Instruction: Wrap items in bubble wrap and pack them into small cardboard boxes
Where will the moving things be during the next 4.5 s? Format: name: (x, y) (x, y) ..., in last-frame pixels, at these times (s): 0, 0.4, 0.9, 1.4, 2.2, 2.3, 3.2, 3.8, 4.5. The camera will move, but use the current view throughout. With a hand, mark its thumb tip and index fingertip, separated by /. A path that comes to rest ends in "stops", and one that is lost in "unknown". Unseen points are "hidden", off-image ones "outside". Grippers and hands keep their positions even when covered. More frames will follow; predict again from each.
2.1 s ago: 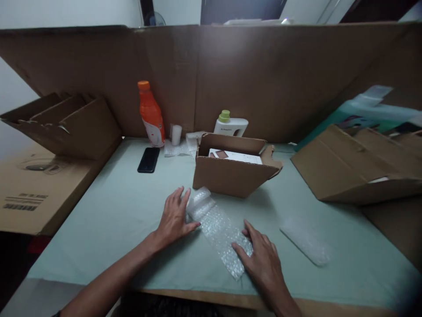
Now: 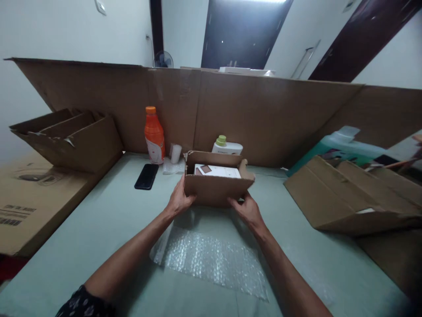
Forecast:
small cardboard box holding a white carton: (215, 183) (222, 194) stops
long bubble wrap strip: (210, 260) (217, 260) (196, 254) (188, 262) (195, 284) (198, 276) (202, 263) (200, 264) (195, 267)
left hand: (196, 195)/(193, 176) (196, 236)/(200, 209) (143, 242)/(141, 226) (150, 309)/(141, 261) outside outside/(183, 301) (180, 308)/(188, 311) (186, 304)/(195, 283) (180, 271)/(185, 256)
right hand: (227, 196)/(232, 190) (234, 226)/(236, 210) (259, 272)/(259, 259) (224, 228)/(219, 220) (229, 294)/(215, 257) outside/(213, 291) outside/(201, 289) (208, 300)/(202, 288) (210, 286)/(209, 267)

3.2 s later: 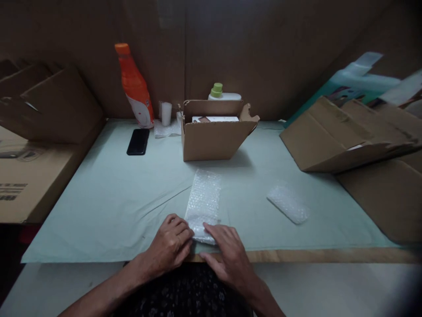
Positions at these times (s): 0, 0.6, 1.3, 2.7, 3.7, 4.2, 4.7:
small cardboard box holding a white carton: (214, 134) (214, 134) (214, 134) (218, 133) (217, 134) (219, 135) (230, 162)
long bubble wrap strip: (203, 210) (202, 210) (198, 212) (240, 96) (189, 126) (192, 128) (196, 158)
left hand: (187, 240)/(194, 241) (192, 237)/(198, 223) (184, 217)/(187, 206) (192, 137)/(193, 130) (197, 147)/(188, 118) (185, 155)/(173, 132) (200, 185)/(188, 159)
right hand: (207, 246)/(204, 226) (210, 232)/(204, 225) (211, 223)/(210, 210) (253, 83)/(252, 85) (189, 124)/(193, 126) (255, 135)/(259, 130) (240, 171)/(243, 167)

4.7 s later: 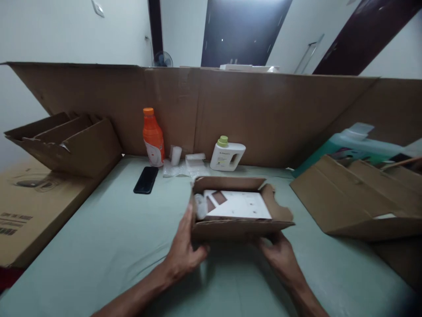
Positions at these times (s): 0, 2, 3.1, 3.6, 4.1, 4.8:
small cardboard box holding a white carton: (236, 217) (239, 268) (121, 240) outside outside hidden
long bubble wrap strip: (200, 206) (280, 259) (174, 213) hidden hidden hidden
left hand: (203, 240)/(192, 206) (193, 298)/(186, 246) (102, 288)/(86, 233) outside (17, 223)/outside (186, 278)/(194, 265)
right hand: (248, 228)/(251, 222) (255, 289)/(254, 271) (162, 239)/(170, 218) (162, 239)/(166, 219) (171, 245)/(170, 234) (272, 287)/(266, 265)

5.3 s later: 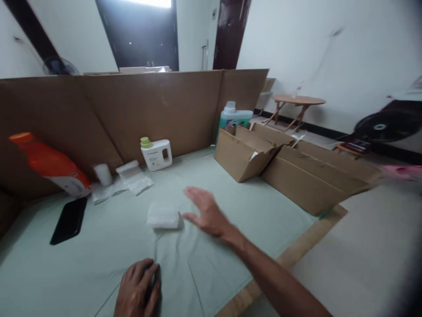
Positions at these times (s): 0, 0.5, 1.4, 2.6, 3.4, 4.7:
short bubble wrap sheet: (164, 217) (158, 217) (142, 249) (145, 273) (119, 294) (149, 284)
small cardboard box holding purple-and-white packs: (239, 155) (233, 159) (177, 198) (146, 199) (146, 199) (143, 203)
left hand: (154, 280)/(157, 265) (150, 238)/(158, 223) (129, 247)/(132, 248) (104, 307)/(99, 279) outside/(119, 287) (118, 237)/(114, 221)
right hand: (187, 208)/(187, 189) (231, 157)/(235, 160) (192, 213)/(195, 205) (163, 254)/(166, 238) (168, 257)/(168, 238) (166, 213)/(170, 206)

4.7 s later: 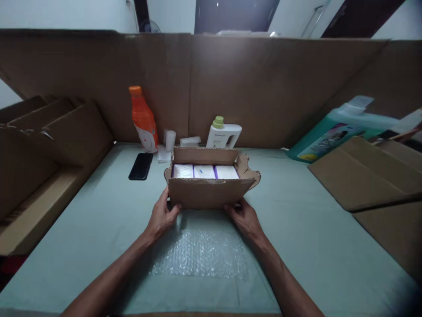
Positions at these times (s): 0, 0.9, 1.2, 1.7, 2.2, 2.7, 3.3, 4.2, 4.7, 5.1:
short bubble wrap sheet: (199, 254) (195, 253) (198, 264) (208, 163) (206, 172) (206, 175) (200, 174) (93, 196) outside outside
small cardboard box holding purple-and-white packs: (208, 183) (203, 190) (203, 190) (203, 190) (203, 190) (203, 190) (206, 187) (113, 202) (8, 182) (13, 178)
left hand: (180, 201)/(177, 187) (158, 248)/(156, 243) (158, 263)/(162, 242) (163, 164)/(169, 165) (170, 170)/(170, 178) (182, 167)/(186, 172) (181, 201)/(172, 174) (94, 232)/(79, 215) unknown
right hand: (224, 202)/(225, 196) (235, 250)/(236, 244) (237, 263)/(237, 239) (253, 168)/(244, 166) (247, 178)/(244, 184) (228, 168)/(228, 176) (230, 202)/(236, 185) (148, 195)/(154, 182) (55, 177)/(58, 152) (68, 195)/(65, 172)

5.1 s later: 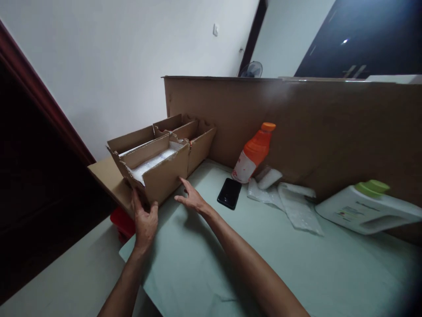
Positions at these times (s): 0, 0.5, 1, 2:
right hand: (174, 198)/(176, 177) (210, 221)/(204, 211) (212, 223)/(207, 218) (214, 220)/(208, 218)

